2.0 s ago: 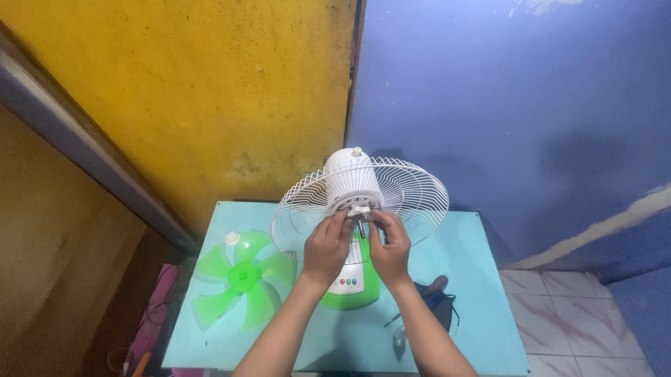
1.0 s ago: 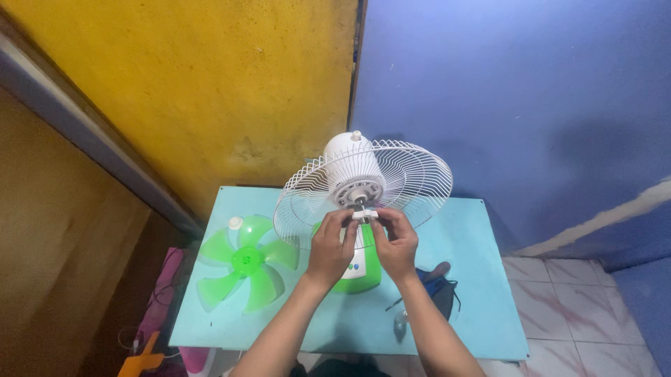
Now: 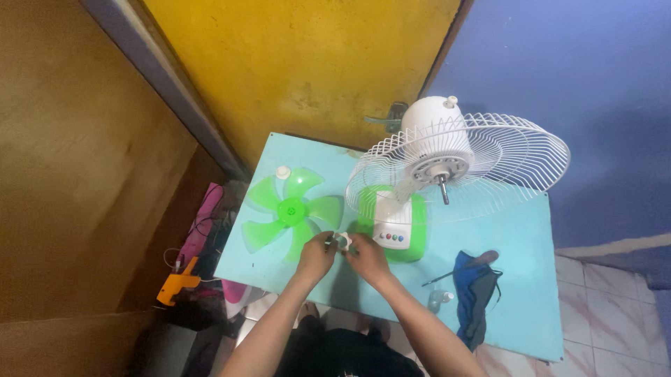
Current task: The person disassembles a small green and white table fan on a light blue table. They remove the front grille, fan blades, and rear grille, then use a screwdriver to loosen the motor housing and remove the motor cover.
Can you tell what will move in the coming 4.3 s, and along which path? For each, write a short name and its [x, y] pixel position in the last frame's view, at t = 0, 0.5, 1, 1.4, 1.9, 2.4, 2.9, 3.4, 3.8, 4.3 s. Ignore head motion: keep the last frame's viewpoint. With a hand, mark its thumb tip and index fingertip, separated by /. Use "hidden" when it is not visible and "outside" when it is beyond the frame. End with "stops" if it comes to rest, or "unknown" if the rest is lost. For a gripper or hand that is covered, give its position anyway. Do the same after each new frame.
white plastic lock nut: [342, 242] [331, 243] [330, 240] stops
white wire fan grille: [451, 170] [451, 170] [451, 170] [451, 170] [451, 176] [491, 230] [525, 226] [491, 209] [482, 209] [482, 212]
screwdriver with dark red handle: [462, 268] [462, 268] [462, 268] [462, 268] [462, 268] [462, 268] [462, 268] [462, 268] [462, 268] [464, 254]
left hand: [334, 243]/[332, 234] [328, 248]/[327, 236] [338, 230]/[332, 208] [350, 217]/[340, 194] [350, 214]/[348, 200] [379, 245]/[377, 230] [431, 243]/[431, 229] [433, 207]/[429, 211] [427, 211]/[425, 213] [447, 249]/[441, 236]
right hand: [346, 255]/[349, 237] [340, 247]/[339, 238] [363, 248]/[366, 241] [471, 230]/[491, 216] [490, 219]/[497, 215] [517, 238]/[525, 237] [548, 270]/[554, 266] [531, 242]/[532, 239] [520, 240]/[522, 236] [525, 250]/[519, 245]

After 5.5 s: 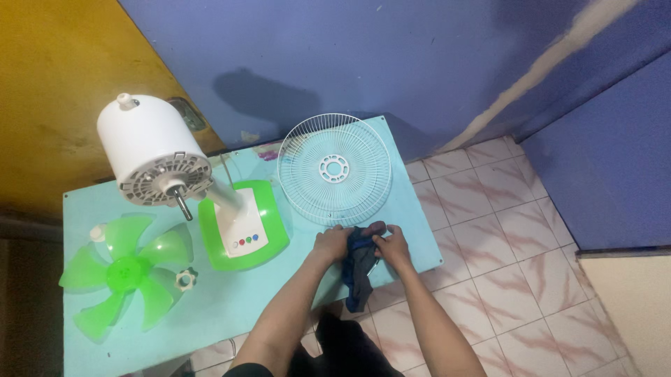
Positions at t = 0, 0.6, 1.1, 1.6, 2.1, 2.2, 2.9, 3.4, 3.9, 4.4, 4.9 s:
blue and grey cloth: [359, 266] [320, 341] stops
screwdriver with dark red handle: [363, 234] [330, 267] [330, 267] [330, 267] [330, 267] [330, 267] [345, 250] [275, 268] [201, 316] [191, 309] [186, 313]
left hand: [343, 247]/[352, 230] [266, 256]/[257, 237] [148, 219]/[123, 195] [134, 201]/[126, 182] [211, 249]/[202, 237] [258, 269]/[256, 258] [290, 277]/[290, 269] [269, 243]/[277, 233] [183, 212]/[192, 214] [171, 188]/[146, 160] [173, 186]/[150, 159]
right hand: [374, 237]/[388, 227] [333, 238]/[345, 216] [232, 201]/[228, 176] [209, 185]/[204, 151] [299, 214]/[294, 207] [319, 240]/[315, 234] [337, 258]/[333, 253] [290, 255]/[282, 247] [261, 316]/[260, 291] [261, 299]/[256, 275] [260, 300]/[252, 277]

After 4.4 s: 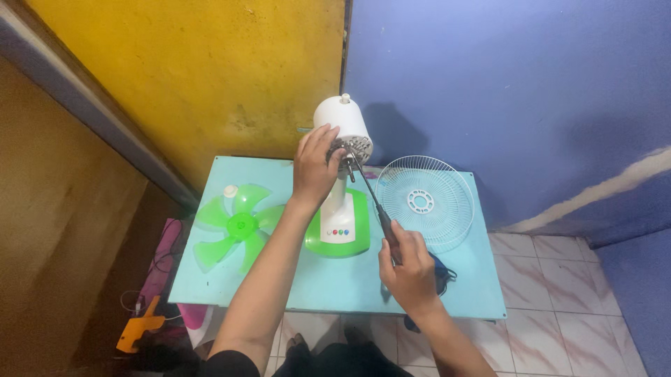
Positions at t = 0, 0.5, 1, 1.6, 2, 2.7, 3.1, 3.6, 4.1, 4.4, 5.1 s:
screwdriver with dark red handle: [380, 209] [377, 210] [372, 211] [371, 211] [369, 213] [370, 210] [367, 208] [369, 207] [373, 205] [366, 209] [357, 211]
left hand: [341, 152]/[336, 129] [341, 151]/[337, 129] [338, 152]/[335, 130] [341, 152]/[342, 131] [339, 152]/[341, 132] [338, 155]/[352, 130] [339, 154]/[351, 129] [338, 153]/[351, 126] [339, 152]/[344, 120] [360, 225]/[373, 200] [359, 231]/[370, 213]
right hand: [386, 243]/[394, 220] [385, 244]/[393, 220] [384, 249]/[379, 223] [373, 249]/[383, 227] [370, 246]/[384, 227] [376, 244]/[385, 219] [376, 246]/[377, 221] [378, 244]/[381, 219] [381, 239]/[384, 219] [374, 245]/[382, 239] [368, 258]/[370, 260]

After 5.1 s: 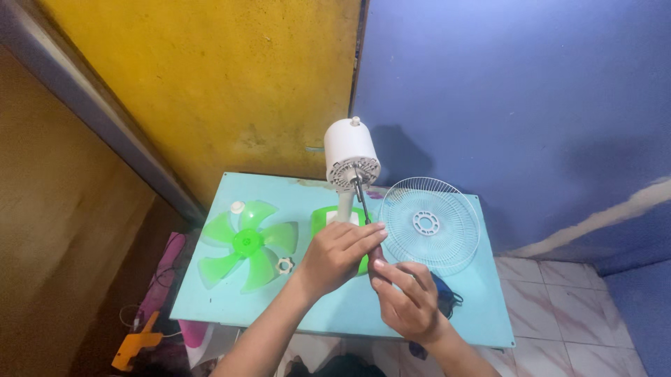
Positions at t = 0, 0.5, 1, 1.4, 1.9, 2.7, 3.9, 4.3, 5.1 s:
left hand: [369, 250]/[381, 232] [351, 195]/[341, 177] [354, 177]/[347, 149] stops
right hand: [378, 277]/[381, 279] [384, 278]/[386, 275] [371, 287]/[387, 276] [371, 289]/[384, 280] [371, 292]/[381, 284] [390, 282]/[389, 282] [385, 282]/[394, 275] [376, 285]/[390, 276] [391, 284]/[392, 274]

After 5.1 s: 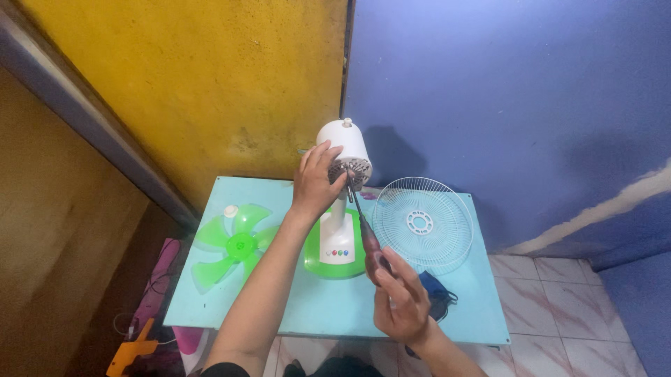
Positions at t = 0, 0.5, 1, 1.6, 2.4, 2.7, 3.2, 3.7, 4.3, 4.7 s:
screwdriver with dark red handle: [365, 227] [365, 230] [397, 230] [391, 236] [394, 231] [398, 238] [380, 252] [383, 254] [374, 258] [365, 269]
small metal screw: hidden hidden hidden hidden hidden hidden [342, 247] [332, 253] [321, 263] hidden
left hand: [345, 176]/[339, 148] [347, 176]/[338, 153] [344, 175]/[343, 166] [346, 174]/[342, 163] [346, 195]/[343, 191] [347, 224]/[341, 221] [337, 248]/[342, 244] [327, 255]/[332, 252] [315, 267]/[320, 264] [302, 272]/[301, 273]
right hand: [382, 280]/[382, 270] [368, 279]/[383, 268] [406, 269]/[429, 262] [401, 272]/[424, 261] [407, 268]/[429, 258] [405, 271]/[429, 262] [391, 281]/[406, 274] [391, 287]/[392, 266] [380, 291]/[377, 270] [360, 298]/[365, 282]

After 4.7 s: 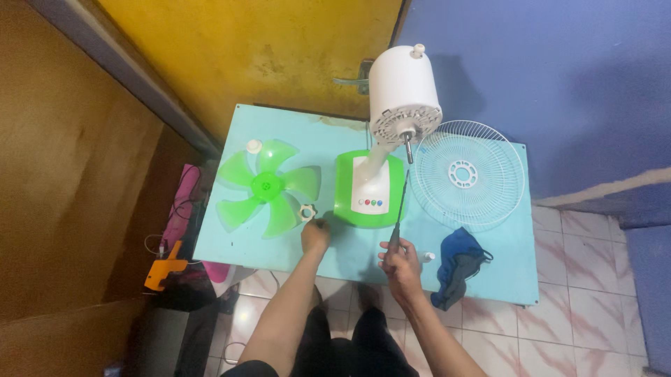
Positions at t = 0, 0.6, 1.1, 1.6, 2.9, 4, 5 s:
screwdriver with dark red handle: [396, 227] [394, 229] [431, 214] [430, 201] [437, 197] [450, 200] [462, 206]
left hand: [325, 222]/[324, 223] [324, 224]/[321, 226] [388, 172]/[371, 146] [412, 153]/[403, 89] [410, 152]/[403, 90] [411, 160]/[394, 124] [395, 134]/[403, 127]
right hand: [390, 257]/[395, 240] [387, 260]/[392, 242] [424, 247]/[431, 229] [430, 233]/[433, 213] [437, 227]/[439, 215] [443, 240]/[463, 224] [463, 252]/[488, 249]

